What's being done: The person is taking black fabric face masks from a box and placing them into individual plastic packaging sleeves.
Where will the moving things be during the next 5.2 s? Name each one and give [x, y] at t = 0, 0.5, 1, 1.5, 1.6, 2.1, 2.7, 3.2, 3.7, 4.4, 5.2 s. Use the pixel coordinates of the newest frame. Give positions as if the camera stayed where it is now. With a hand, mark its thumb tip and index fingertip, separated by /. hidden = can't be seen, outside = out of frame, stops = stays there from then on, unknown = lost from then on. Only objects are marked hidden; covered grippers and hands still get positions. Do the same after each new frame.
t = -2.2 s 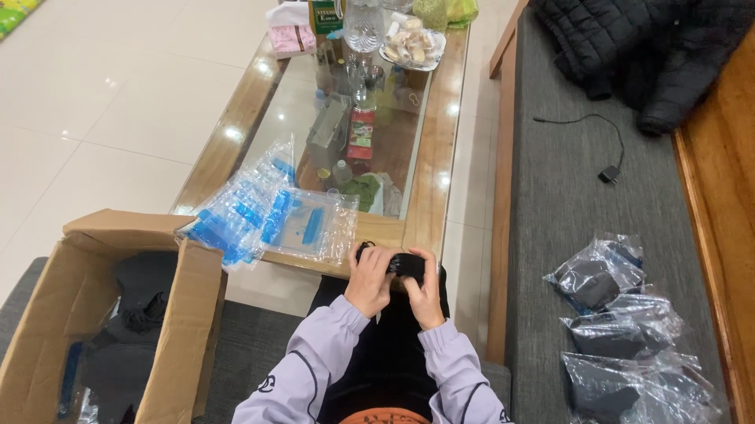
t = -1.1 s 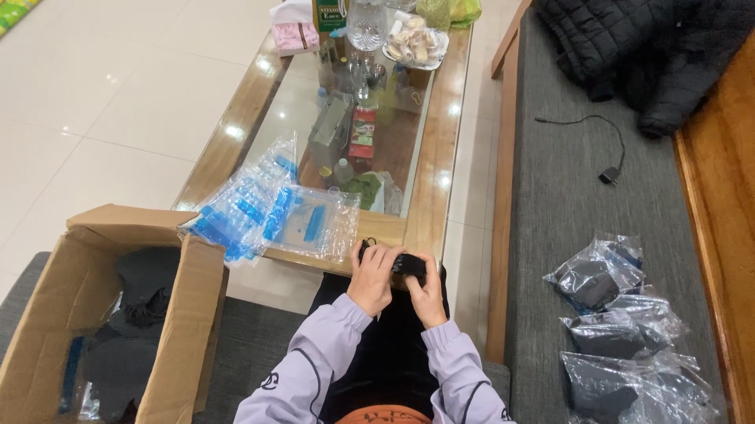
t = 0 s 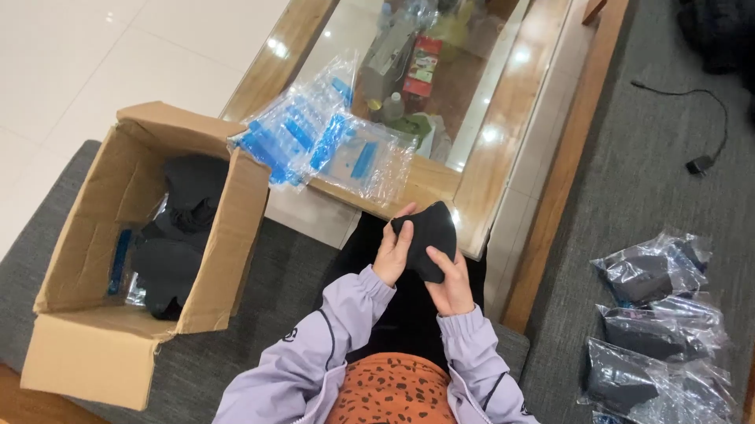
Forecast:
stack of black face masks: [426, 239] [444, 235] [436, 236] [410, 209] [412, 210] [421, 204] [428, 206] [421, 210] [468, 214] [430, 234] [425, 217]
clear plastic sleeve with blue stripe: [363, 158] [364, 155] [360, 155] [369, 166] [373, 163] [384, 156] [412, 165] [408, 175] [478, 194] [418, 203] [417, 203]
clear plastic sleeve with blue stripe: hidden hidden hidden hidden hidden hidden [391, 167] [380, 166] [383, 167] [376, 162] [376, 162]
left hand: [408, 223]/[412, 205] [383, 190]/[375, 174] [373, 182]/[370, 176] [380, 197]/[379, 195] [380, 196]/[379, 193] [384, 194]/[383, 193] [410, 213]/[410, 212] [381, 200]/[387, 183] [370, 189]/[370, 164] [419, 236]/[418, 217] [427, 239]/[422, 229]
right hand: [428, 248]/[433, 227] [448, 241]/[458, 228] [438, 244]/[449, 230] [412, 215]/[426, 193] [413, 214]/[425, 195] [422, 207]/[431, 190] [419, 194]/[430, 186] [424, 198]/[430, 190] [480, 202]/[480, 194] [441, 241]/[449, 211] [434, 240]/[446, 218]

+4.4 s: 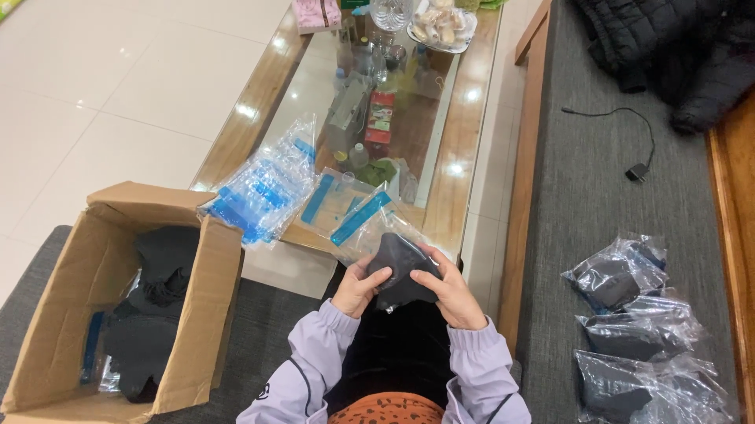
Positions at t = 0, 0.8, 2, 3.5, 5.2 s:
stack of black face masks: [400, 269] [392, 253] [378, 276] [422, 259] [580, 377]
clear plastic sleeve with blue stripe: [385, 241] [382, 242] [391, 279] [420, 255] [594, 382]
left hand: [391, 272]/[388, 254] [398, 273]/[393, 265] [372, 275]/[371, 258] [409, 261]/[408, 240] unknown
right hand: [409, 274]/[413, 244] [403, 273]/[412, 252] [436, 267]/[443, 246] [427, 268]/[438, 242] [584, 383]/[608, 400]

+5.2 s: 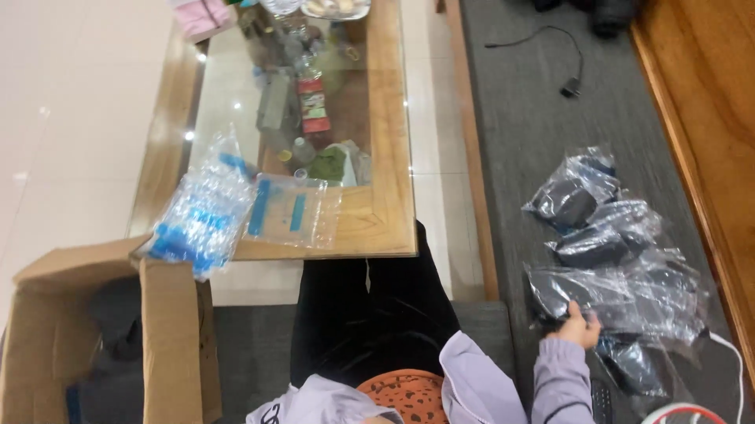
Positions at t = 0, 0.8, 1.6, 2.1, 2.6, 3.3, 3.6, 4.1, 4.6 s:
stack of black face masks: [562, 296] hidden hidden hidden hidden hidden [547, 302] stops
clear plastic sleeve with blue stripe: [574, 296] hidden hidden hidden hidden hidden [555, 299] stops
stack of black face masks: hidden hidden [111, 410] [133, 386] [123, 392] [272, 285] [342, 234] [352, 226] [351, 234]
right hand: [569, 298]/[594, 307] [551, 282]/[582, 266] [359, 312]/[352, 307] [359, 310]/[352, 307] [359, 309]/[352, 306] [319, 298]/[309, 264] [358, 241]/[354, 214] [363, 235]/[363, 221] [361, 242]/[362, 223]

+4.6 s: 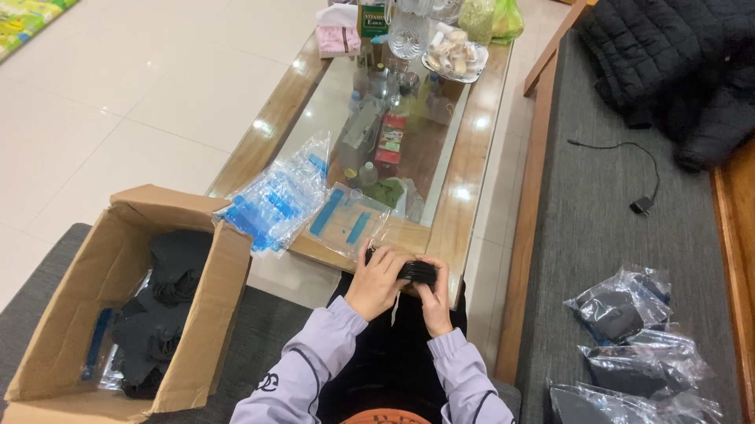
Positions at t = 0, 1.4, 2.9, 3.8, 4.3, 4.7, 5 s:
stack of black face masks: [409, 270] [368, 282] stops
left hand: [405, 283]/[409, 260] [383, 295]/[376, 282] [372, 290]/[361, 277] [379, 294]/[363, 277] stops
right hand: [415, 281]/[422, 263] [389, 300]/[404, 274] [443, 268]/[453, 263] [390, 288]/[396, 266] [388, 295]/[395, 269] [387, 295]/[386, 291] [392, 294]/[388, 287]

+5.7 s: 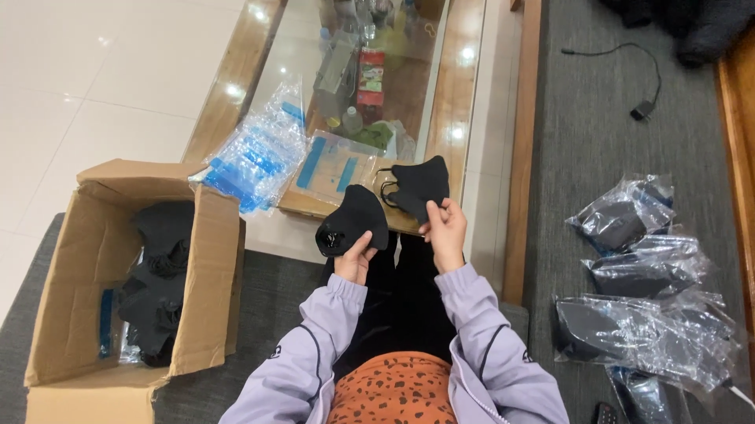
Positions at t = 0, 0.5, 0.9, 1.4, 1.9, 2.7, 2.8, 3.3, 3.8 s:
black face mask: hidden hidden hidden hidden hidden hidden [380, 212] [378, 214] [419, 193]
left hand: [370, 233]/[358, 223] [374, 236]/[359, 224] [376, 238]/[360, 223] [377, 239]/[363, 224] [379, 238]/[364, 225] [385, 241]/[370, 226] [381, 238]/[366, 225] [379, 238]/[363, 224] [368, 233]/[355, 222]
right hand: [431, 205]/[432, 205] [440, 206]/[455, 200] [433, 213]/[443, 198] [406, 222]/[409, 207] [380, 223]/[389, 194] [372, 221]/[377, 219] [374, 227]/[377, 223] [384, 237]/[383, 231] [430, 214]/[430, 212]

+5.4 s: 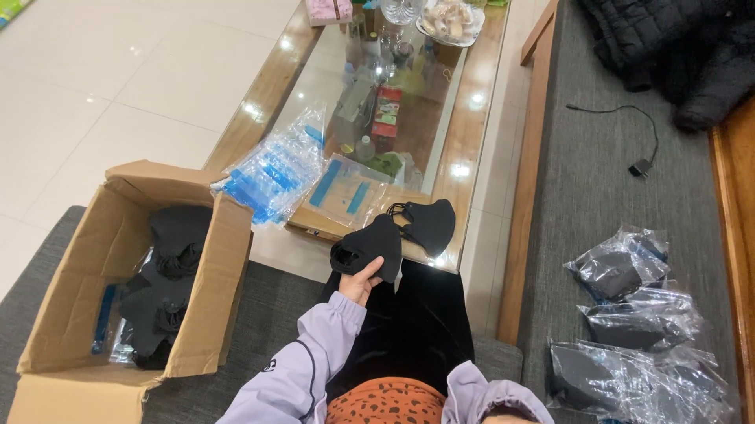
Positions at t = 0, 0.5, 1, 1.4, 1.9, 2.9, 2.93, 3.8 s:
black face mask: hidden hidden hidden hidden hidden [387, 236] [393, 231] [429, 219]

